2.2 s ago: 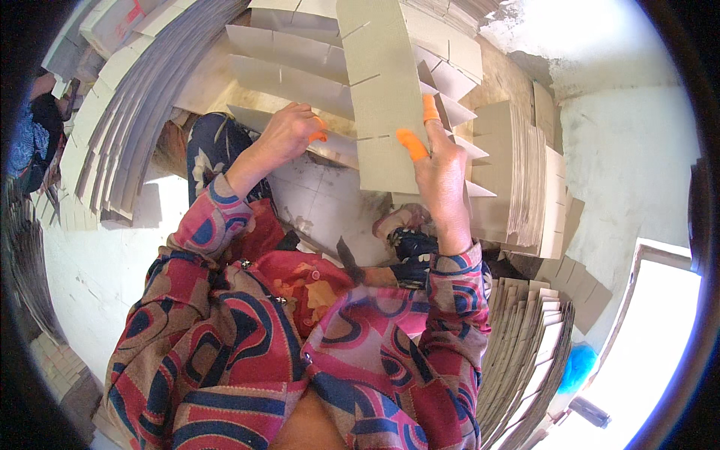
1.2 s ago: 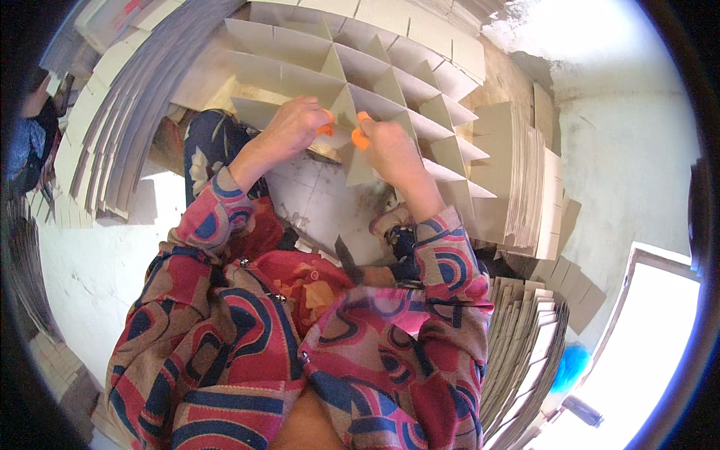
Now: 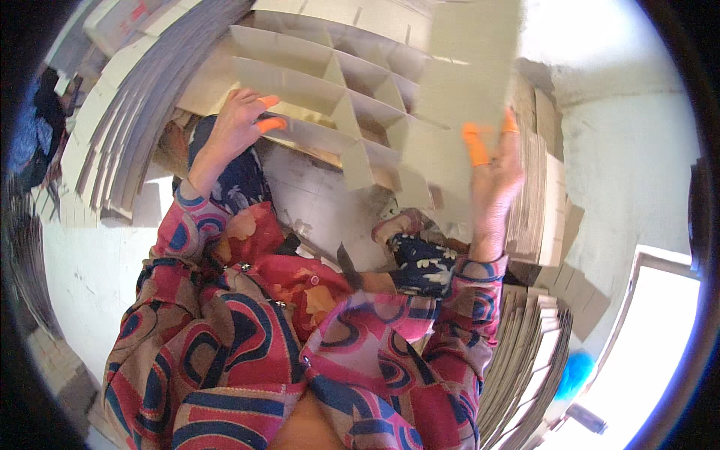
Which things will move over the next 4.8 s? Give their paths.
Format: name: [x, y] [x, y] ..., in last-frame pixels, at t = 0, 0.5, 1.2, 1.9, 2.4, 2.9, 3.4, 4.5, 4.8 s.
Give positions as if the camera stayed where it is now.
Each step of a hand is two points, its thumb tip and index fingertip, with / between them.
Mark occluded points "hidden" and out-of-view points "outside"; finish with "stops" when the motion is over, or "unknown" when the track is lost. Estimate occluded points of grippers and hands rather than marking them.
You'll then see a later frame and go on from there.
cardboard divider grid: [343, 96] [288, 69] [280, 73] [369, 79] [366, 80] [355, 82] [326, 105] [139, 92] [159, 34]
short slotted cardboard strip: [461, 101] [285, 65] [282, 70] [255, 77] [261, 78] [274, 91] hidden hidden hidden
left hand: [280, 122]/[277, 99] [283, 124]/[280, 118] [284, 122]/[277, 120] [286, 124]/[286, 114] [288, 118]/[286, 112] [282, 121]/[287, 98] [305, 92]/[325, 63] [131, 74]/[137, 54] [132, 58]/[128, 47]
right hand: [473, 129]/[509, 105] [340, 93]/[357, 49] [333, 98]/[347, 51] [304, 96]/[306, 56] [308, 97]/[305, 64] [319, 88]/[321, 84] [362, 146]/[369, 117] [506, 211]/[527, 205] [508, 203]/[520, 202]

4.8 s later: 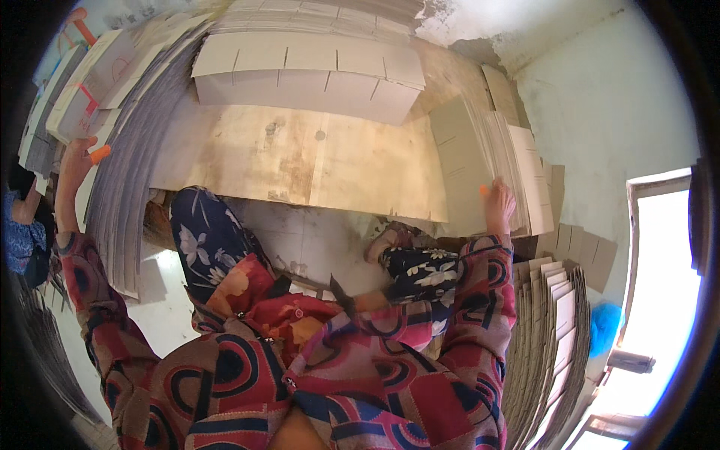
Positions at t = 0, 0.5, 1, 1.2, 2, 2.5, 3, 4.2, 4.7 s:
short slotted cardboard strip: [459, 163] [507, 130] [496, 114] [477, 104] [473, 101] [468, 97] [460, 100] [450, 96] [448, 100]
long slotted cardboard strip: [309, 53] [309, 53] [301, 61] [301, 64] [301, 83] [302, 126] [311, 157] [330, 159] [331, 161]
long slotted cardboard strip: hidden hidden hidden hidden hidden [318, 53] [318, 53] [324, 65] [326, 70]
left hand: [100, 148]/[93, 138] [233, 93]/[226, 77] [345, 78]/[342, 68] [341, 75]/[343, 70] [356, 91]/[377, 76] [363, 146]/[379, 129] [364, 112]/[360, 85] [370, 92]/[383, 78] [380, 99]/[393, 87]
right hand: [486, 188]/[498, 183] [511, 171]/[510, 170] [489, 148]/[489, 150] [466, 143]/[467, 143] [447, 152]/[443, 153] [439, 155]/[433, 150] [428, 156]/[424, 157] [413, 158]/[411, 159] [414, 159]/[409, 155]

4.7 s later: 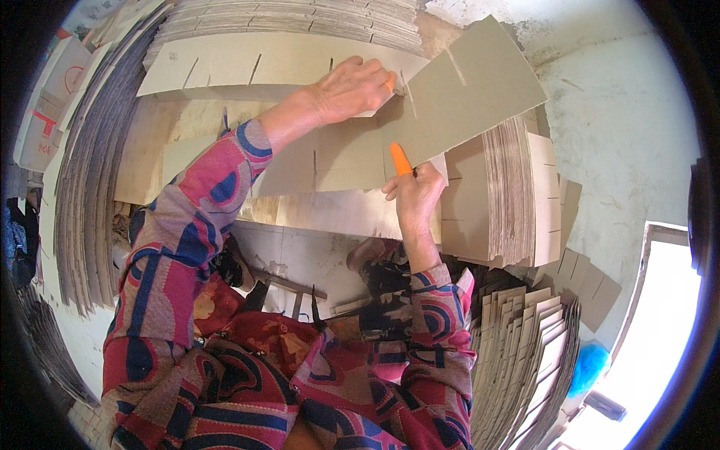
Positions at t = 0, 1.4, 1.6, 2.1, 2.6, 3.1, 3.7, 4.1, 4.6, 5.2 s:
short slotted cardboard strip: [456, 103] [444, 101] [443, 99] [445, 108] [443, 107] [447, 104] [443, 111] [445, 112] [434, 125] [403, 151]
long slotted cardboard strip: [309, 160] [314, 180] [317, 182] [318, 199] [322, 197] [321, 203] [324, 211] [321, 212] [323, 214] [312, 224]
long slotted cardboard strip: [287, 62] [300, 107] [296, 107] [296, 146] [322, 149] [328, 153] [344, 163] [342, 167] [336, 174] [308, 193]
long slotted cardboard strip: hidden hidden hidden [276, 72] [275, 69] [265, 79] [274, 27] [288, 59] [283, 86] [298, 133]
left hand: [367, 94]/[385, 79] [385, 126]/[391, 114] [393, 130]/[393, 122] [401, 168]/[393, 135] [326, 71]/[335, 56] [350, 48]/[356, 44] [381, 60]/[389, 52] [400, 82]/[414, 75] [390, 105]/[409, 100] [336, 150]/[336, 112]
right hand: [404, 173]/[398, 168] [399, 159]/[406, 161] [401, 160]/[407, 162] [409, 178]/[414, 186] [412, 185]/[414, 191] [417, 187]/[422, 200] [413, 192]/[422, 203] [416, 189]/[424, 200] [415, 195]/[424, 202] [411, 186]/[414, 180]

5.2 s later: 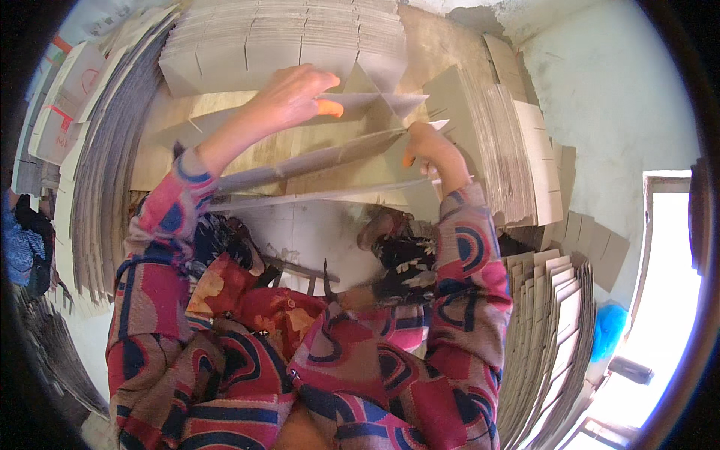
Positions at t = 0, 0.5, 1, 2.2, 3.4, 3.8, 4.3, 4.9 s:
short slotted cardboard strip: [399, 126] [395, 156] stops
long slotted cardboard strip: [321, 197] [322, 196] [316, 192] [291, 204] [283, 198] [283, 198] [283, 198] [306, 192]
long slotted cardboard strip: [315, 160] [302, 128] stops
long slotted cardboard strip: [304, 110] [286, 113] [286, 113] [286, 113] [287, 112] [297, 107] [298, 101] [281, 95]
short slotted cardboard strip: [452, 112] [452, 112] [470, 134] [371, 133] [365, 131] [356, 130] [343, 129] [344, 143]
left hand: [338, 119]/[335, 89] [244, 212]/[239, 193] [250, 194]/[246, 173] [282, 194]/[272, 189] [291, 135]/[282, 121] [285, 99]/[283, 97] [288, 93]/[287, 89] [301, 183]/[299, 183]
right hand: [409, 155]/[412, 150] [492, 186]/[504, 174] [504, 179]/[510, 172] [425, 175]/[434, 149] [424, 182]/[424, 154] [418, 186]/[418, 161] [386, 180]/[392, 145] [385, 190]/[385, 151]

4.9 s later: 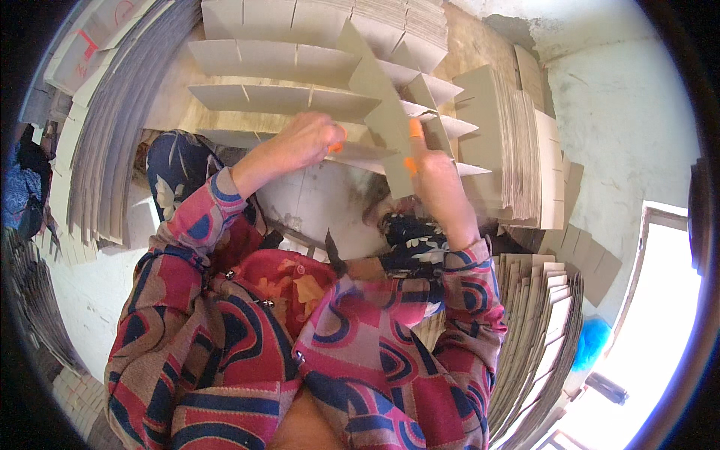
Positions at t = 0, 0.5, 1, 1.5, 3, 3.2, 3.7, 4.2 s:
long slotted cardboard strip: [338, 151] [340, 148] [334, 147] [328, 149] [323, 146] [324, 146] [323, 147] [318, 144]
short slotted cardboard strip: [480, 129] [480, 129] [493, 130] [545, 88] [243, 79] [252, 74] [264, 81] [304, 102]
left hand: [329, 144]/[327, 143] [320, 149]/[317, 123] [288, 143]/[283, 122] [291, 141]/[285, 119] [292, 139]/[296, 137] [294, 139]/[297, 137] [296, 139]/[295, 137] [297, 133]/[299, 131]
right hand: [411, 164]/[417, 127] [501, 165]/[514, 156] [511, 169]/[513, 167] [529, 152]/[535, 147] [372, 134]/[385, 80] [369, 136]/[382, 79] [370, 146]/[383, 90] [348, 146]/[347, 99]

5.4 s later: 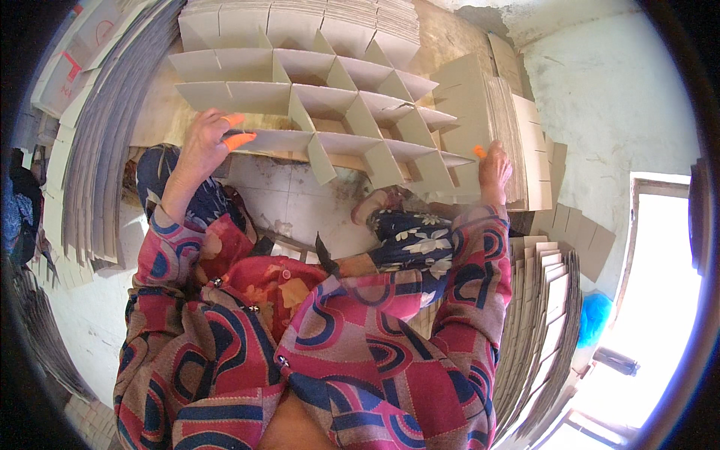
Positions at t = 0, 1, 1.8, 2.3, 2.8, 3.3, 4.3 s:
long slotted cardboard strip: [321, 143] [257, 141] [252, 146] [293, 143] [250, 142] stops
short slotted cardboard strip: [464, 118] [231, 67] [222, 84] [229, 98] [228, 100] [229, 103] [251, 100]
left hand: [248, 138]/[241, 119] [235, 139]/[230, 128] [237, 134]/[233, 126] [239, 134]/[237, 123] [239, 131]/[236, 123] [239, 131]/[237, 124] [231, 135]/[228, 126]
right hand: [483, 149]/[492, 151] [280, 87]/[285, 39] [251, 89]/[250, 58] [250, 98]/[246, 85] [263, 135]/[253, 88] [270, 133]/[254, 89] [264, 151]/[285, 149]

